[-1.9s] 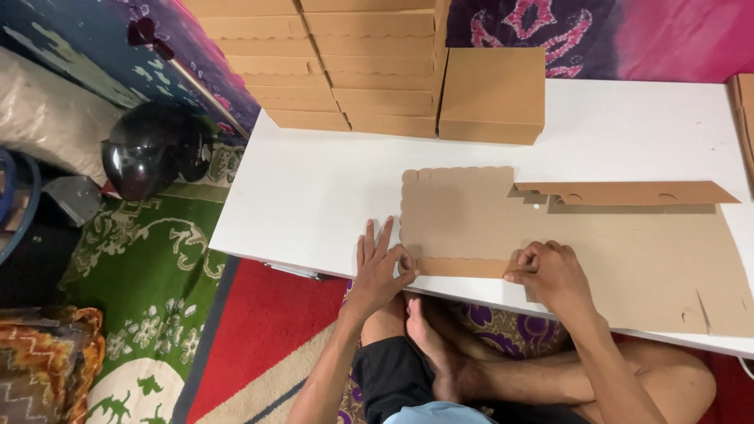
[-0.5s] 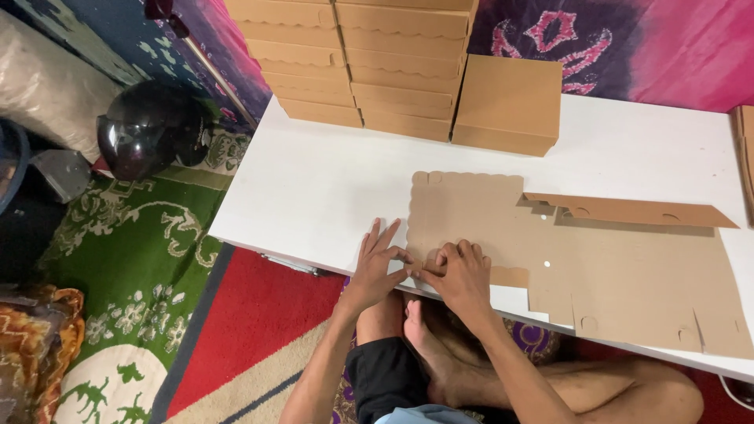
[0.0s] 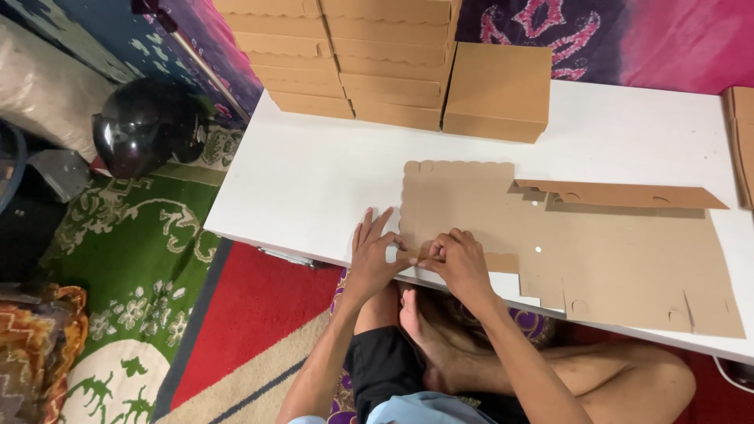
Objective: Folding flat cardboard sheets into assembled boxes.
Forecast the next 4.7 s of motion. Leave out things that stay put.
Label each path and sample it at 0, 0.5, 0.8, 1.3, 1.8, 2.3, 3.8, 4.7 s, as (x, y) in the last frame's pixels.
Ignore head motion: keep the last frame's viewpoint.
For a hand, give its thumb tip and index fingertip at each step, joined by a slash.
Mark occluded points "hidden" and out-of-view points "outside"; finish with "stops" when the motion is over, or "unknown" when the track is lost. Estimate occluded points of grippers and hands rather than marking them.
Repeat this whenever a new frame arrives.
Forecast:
left hand: (416, 262)/(405, 252) (427, 261)/(405, 252) (427, 261)/(406, 252) (425, 261)/(407, 255) (425, 258)/(398, 224) (425, 259)/(399, 233) (418, 262)/(405, 243) (426, 262)/(407, 246)
right hand: (422, 267)/(433, 261) (430, 267)/(452, 250) (437, 265)/(457, 249) (489, 268)/(508, 254) (514, 271)/(531, 267) (426, 259)/(433, 258) (430, 266)/(433, 262) (517, 270)/(540, 264)

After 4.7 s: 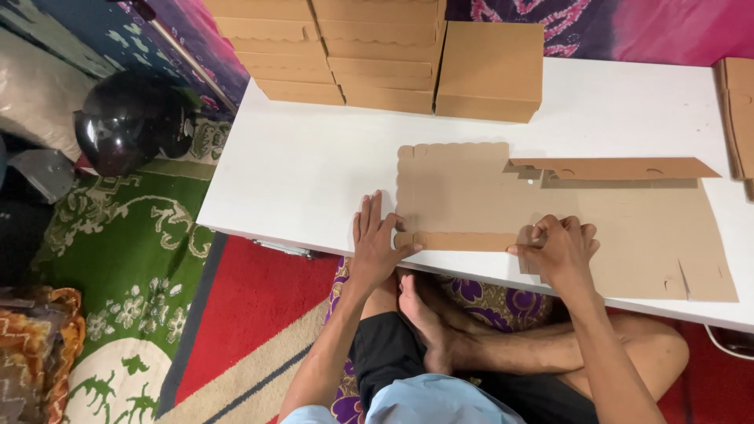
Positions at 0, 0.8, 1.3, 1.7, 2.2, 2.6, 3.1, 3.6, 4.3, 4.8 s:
flat die-cut cardboard box sheet: (547, 213) (514, 215) (506, 218) stops
left hand: (421, 247)/(402, 232) (451, 252)/(460, 248) (468, 266)/(467, 241) (457, 252)/(459, 242) (455, 246)/(455, 246) (452, 246)/(452, 245) (456, 250)/(456, 247) (461, 251)/(455, 248) (491, 252)/(466, 244) (495, 256)/(475, 241)
right hand: (512, 251)/(535, 243) (497, 285)/(500, 245) (495, 252)/(503, 236) (485, 252)/(485, 241) (461, 251)/(475, 240) (463, 257)/(478, 248) (465, 256)/(494, 242) (498, 261)/(515, 252) (499, 263)/(511, 251) (498, 261)/(505, 236)

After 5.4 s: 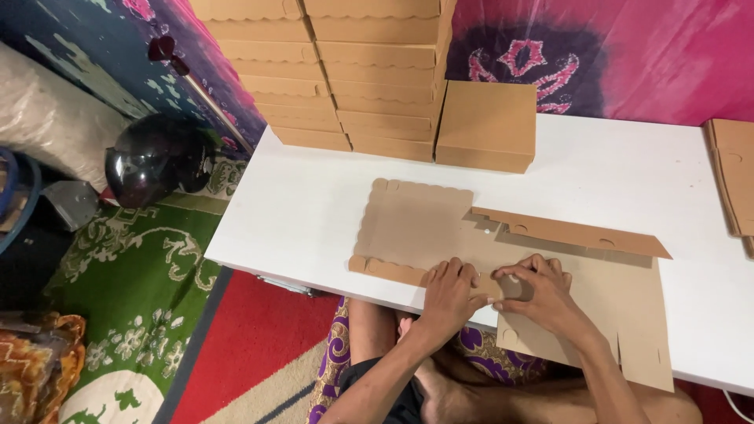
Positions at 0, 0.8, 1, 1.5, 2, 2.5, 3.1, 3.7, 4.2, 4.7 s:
left hand: (486, 300)/(473, 286) (486, 299)/(469, 285) (481, 295)/(467, 284) (453, 293)/(457, 289) (452, 291)/(452, 288) (452, 289)/(450, 290) (454, 288)/(451, 290) (454, 286)/(452, 287) (457, 290)/(450, 288) (460, 290)/(452, 287)
right hand: (495, 308)/(498, 279) (493, 302)/(501, 279) (492, 301)/(503, 283) (496, 302)/(504, 285) (482, 297)/(497, 285) (462, 295)/(479, 289) (481, 298)/(498, 291) (492, 300)/(488, 287) (463, 290)/(478, 290) (486, 300)/(502, 296)

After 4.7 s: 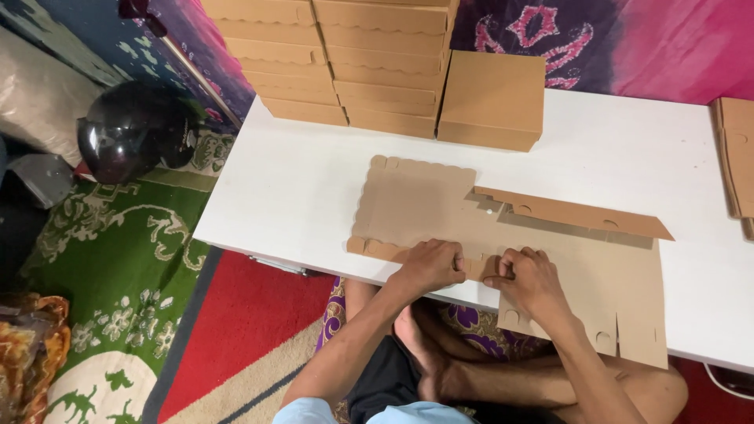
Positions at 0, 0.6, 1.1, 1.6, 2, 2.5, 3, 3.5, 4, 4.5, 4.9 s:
right hand: (489, 285)/(505, 280) (502, 286)/(511, 279) (469, 277)/(487, 272) (489, 283)/(504, 277) (501, 289)/(505, 283) (466, 277)/(480, 272) (467, 284)/(486, 277) (467, 280)/(482, 275) (472, 282)/(485, 276) (502, 292)/(506, 289) (471, 280)/(470, 267)

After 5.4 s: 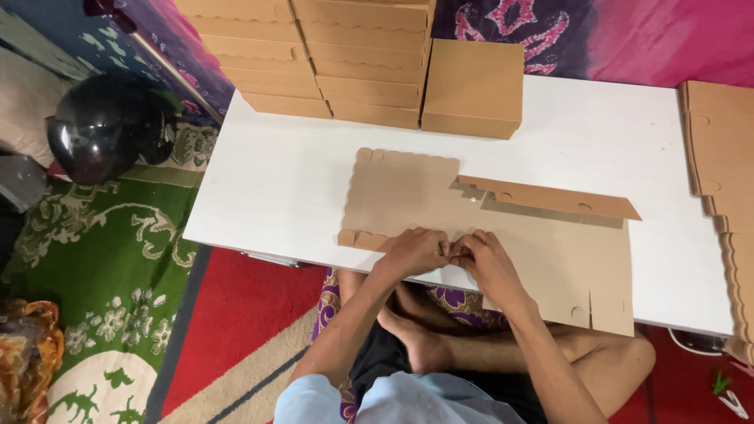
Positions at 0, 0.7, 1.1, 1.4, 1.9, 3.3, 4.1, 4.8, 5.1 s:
right hand: (452, 261)/(454, 254) (488, 273)/(487, 264) (460, 261)/(463, 253) (459, 263)/(461, 255) (477, 270)/(485, 261) (464, 270)/(473, 265) (481, 272)/(486, 265) (470, 272)/(480, 267) (487, 275)/(497, 269)

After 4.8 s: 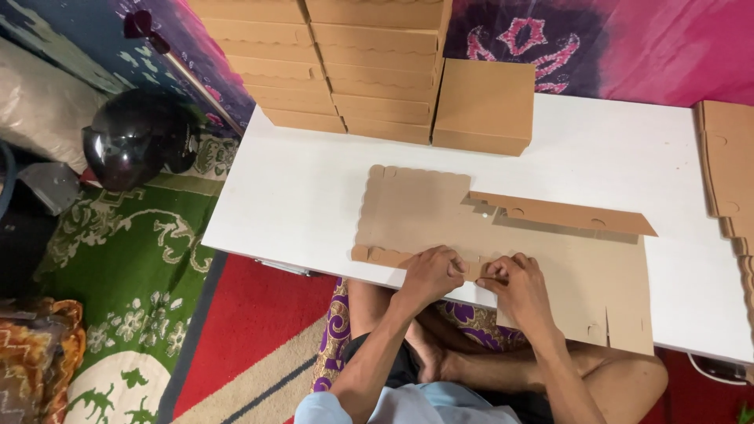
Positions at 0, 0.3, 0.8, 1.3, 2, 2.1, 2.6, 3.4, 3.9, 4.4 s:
right hand: (480, 283)/(490, 278) (497, 287)/(507, 281) (468, 280)/(477, 272) (493, 285)/(504, 280) (468, 277)/(475, 272) (467, 279)/(475, 273) (486, 287)/(495, 282) (468, 277)/(473, 270) (482, 282)/(492, 276) (499, 287)/(505, 282)

